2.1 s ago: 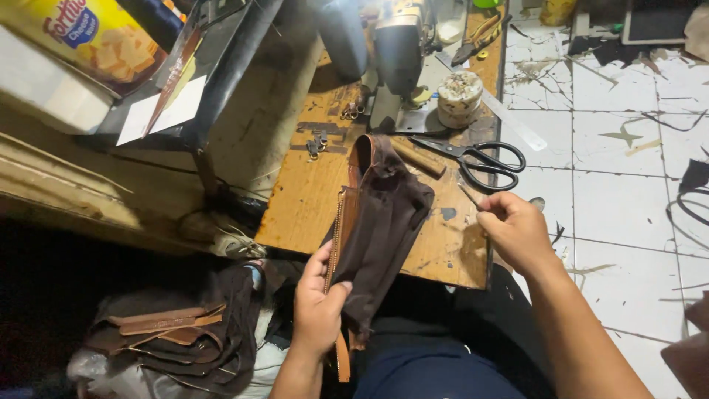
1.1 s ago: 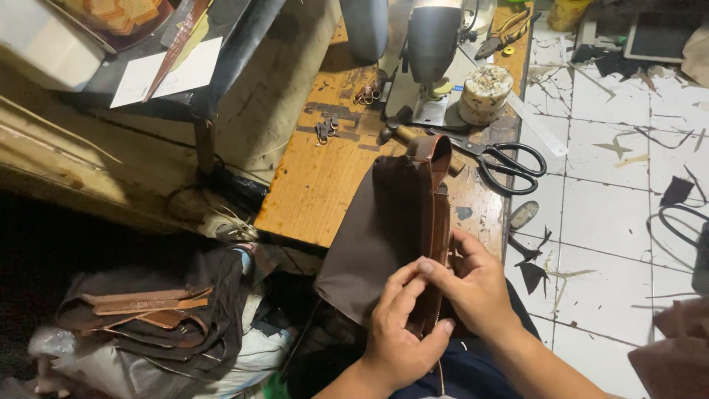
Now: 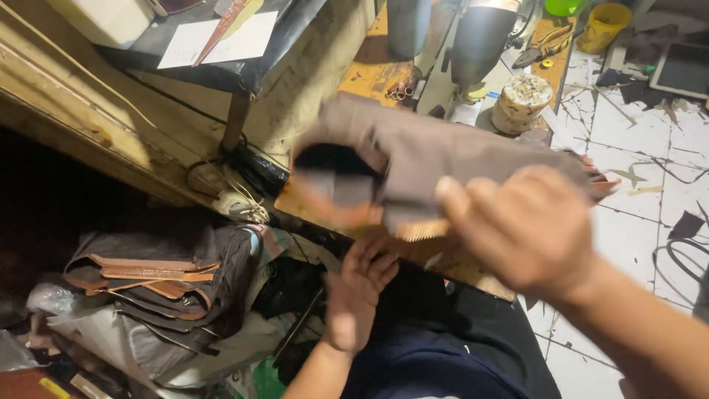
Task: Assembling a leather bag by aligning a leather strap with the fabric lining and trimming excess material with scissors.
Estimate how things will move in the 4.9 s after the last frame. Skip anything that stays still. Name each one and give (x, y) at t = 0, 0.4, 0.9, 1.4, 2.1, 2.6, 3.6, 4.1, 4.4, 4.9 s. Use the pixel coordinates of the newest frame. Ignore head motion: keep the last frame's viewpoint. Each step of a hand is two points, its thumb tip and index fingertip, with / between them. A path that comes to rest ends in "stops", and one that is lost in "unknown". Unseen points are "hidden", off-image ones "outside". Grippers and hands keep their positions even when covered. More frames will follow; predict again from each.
brown fabric bag with leather trim: (438, 166) (427, 225) (434, 188) (413, 191) (414, 189) (415, 190) (403, 195) (406, 199) (413, 193) (408, 193)
large black-handled scissors: (520, 164) (520, 164) (520, 164) (520, 164) (520, 164) (520, 164) (520, 164) (520, 162) (535, 168) (576, 199)
left hand: (325, 275)/(365, 237) (357, 265)/(367, 265) (366, 240)/(366, 224) (353, 252)/(348, 240) (358, 271)/(386, 263) (368, 296)/(386, 281) (351, 283)/(375, 272) (362, 286)/(381, 272) (363, 286)/(383, 275) (372, 297)/(390, 297)
right hand: (450, 209)/(445, 187) (430, 299)/(426, 290) (454, 268)/(446, 255) (439, 282)/(434, 256) (425, 272)/(427, 257) (445, 254)/(446, 247) (472, 194)/(461, 188) (558, 194)/(541, 166) (567, 195)/(557, 181) (571, 231)/(583, 225)

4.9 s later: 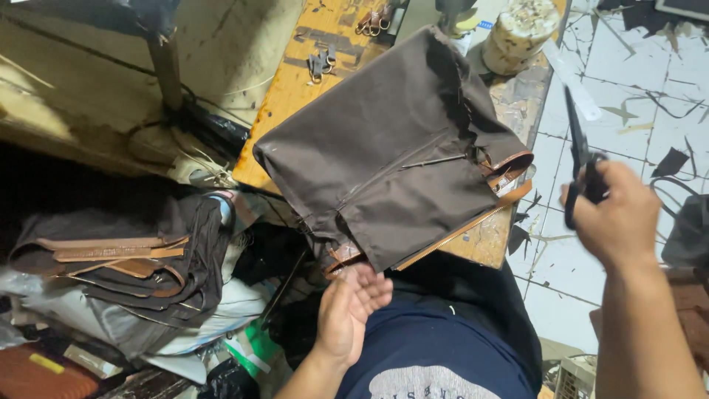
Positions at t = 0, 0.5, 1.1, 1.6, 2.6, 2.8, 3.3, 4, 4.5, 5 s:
large black-handled scissors: (579, 153) (454, 161) (412, 167) (607, 129) (489, 170) (452, 162) (440, 161) (449, 151) (504, 212) (426, 285)
thin metal pen-like tool: (434, 162) (434, 162) (432, 189) (566, 133) hidden hidden (425, 165) (430, 159) (425, 162) (425, 162)
left hand: (350, 274)/(370, 271) (422, 278)/(413, 241) (398, 233)/(400, 223) (288, 79)/(258, 36) (412, 257)/(402, 228) (380, 296)/(385, 278) (337, 252)/(351, 243) (344, 254)/(355, 253) (344, 256)/(351, 261) (349, 253)/(357, 250)
right hand: (569, 189)/(583, 181) (471, 178)/(480, 167) (451, 181)/(450, 162) (559, 158)/(576, 151) (503, 204)/(504, 193) (473, 178)/(480, 181) (458, 176)/(468, 177) (462, 171)/(467, 167) (478, 232)/(488, 232) (447, 320)/(423, 319)

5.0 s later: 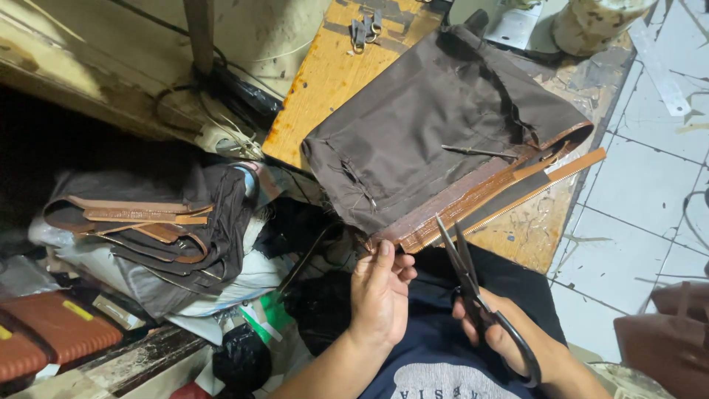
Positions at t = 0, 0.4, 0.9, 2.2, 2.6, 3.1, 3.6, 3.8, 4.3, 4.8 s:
large black-handled scissors: (470, 288) (464, 286) (452, 289) (447, 294) (446, 294) (452, 300) (450, 297) (449, 296) (445, 295) (442, 293)
right hand: (495, 330)/(459, 321) (499, 330)/(456, 330) (491, 332)/(462, 340) (477, 325)/(459, 341) (477, 328)/(458, 340) (463, 336)/(464, 338) (467, 330)/(458, 338) (471, 327)/(459, 338) (467, 327)/(454, 337) (471, 321)/(451, 340)

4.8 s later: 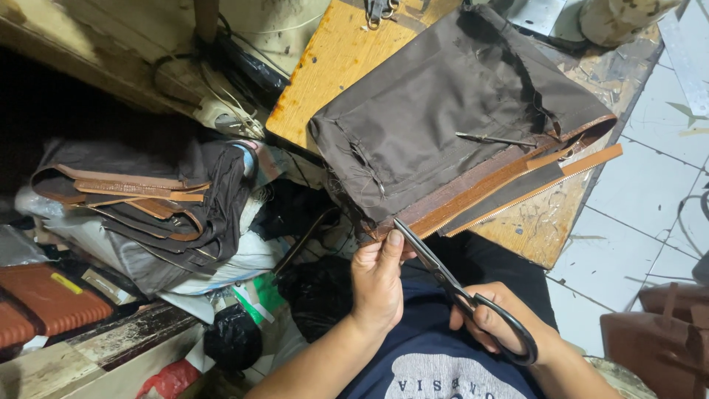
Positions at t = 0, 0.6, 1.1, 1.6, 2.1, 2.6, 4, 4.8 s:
right hand: (479, 312)/(454, 330) (470, 314)/(453, 328) (486, 317)/(456, 330) (481, 308)/(457, 329) (468, 317)/(451, 323) (464, 317)/(450, 322) (471, 316)/(451, 324) (482, 316)/(458, 330)

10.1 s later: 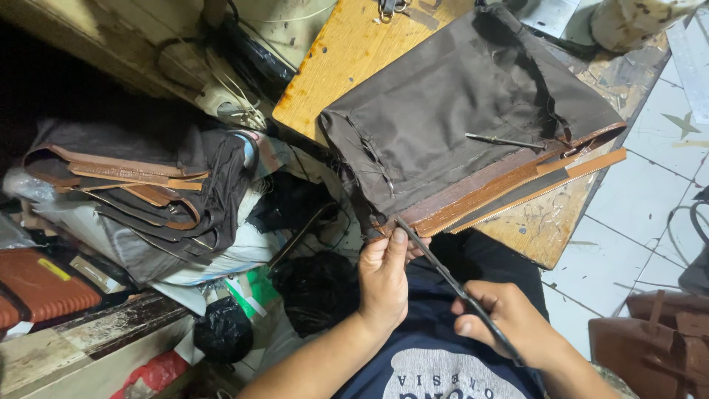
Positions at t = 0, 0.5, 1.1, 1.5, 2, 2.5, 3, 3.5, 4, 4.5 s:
large black-handled scissors: (454, 286) (452, 282) (464, 283) (497, 277) (475, 284) (474, 284) (467, 287) stops
right hand: (456, 323)/(459, 319) (474, 313)/(453, 324) (476, 321)/(460, 315) (503, 317)/(482, 307) (480, 316)/(468, 314) (475, 317)/(467, 314) (473, 322)/(464, 317) (472, 319)/(464, 316) (472, 318)/(465, 315) (477, 322)/(460, 318)

